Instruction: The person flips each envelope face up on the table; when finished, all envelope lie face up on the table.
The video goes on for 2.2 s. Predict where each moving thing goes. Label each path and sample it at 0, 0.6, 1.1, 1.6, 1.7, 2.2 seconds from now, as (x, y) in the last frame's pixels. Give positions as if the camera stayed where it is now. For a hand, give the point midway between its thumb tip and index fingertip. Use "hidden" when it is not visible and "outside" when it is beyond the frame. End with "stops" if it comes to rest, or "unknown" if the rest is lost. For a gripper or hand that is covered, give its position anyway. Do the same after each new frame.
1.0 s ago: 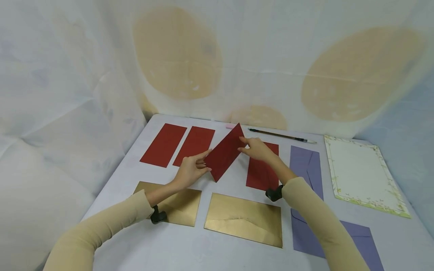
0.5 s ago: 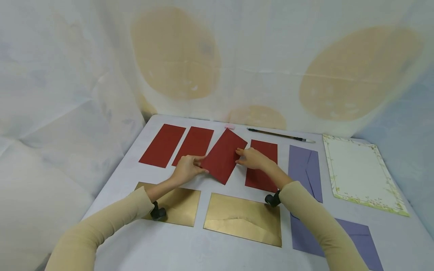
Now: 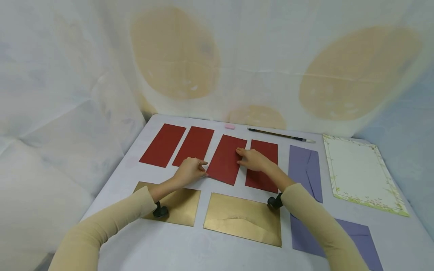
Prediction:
left hand: (209, 170) (211, 183) (208, 181) (181, 168) (180, 166) (187, 163)
right hand: (237, 156) (239, 172) (237, 167) (219, 149) (217, 145) (211, 133)

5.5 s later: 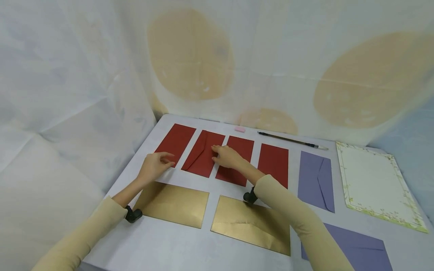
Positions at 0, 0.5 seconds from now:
right hand: (212, 153) (197, 143)

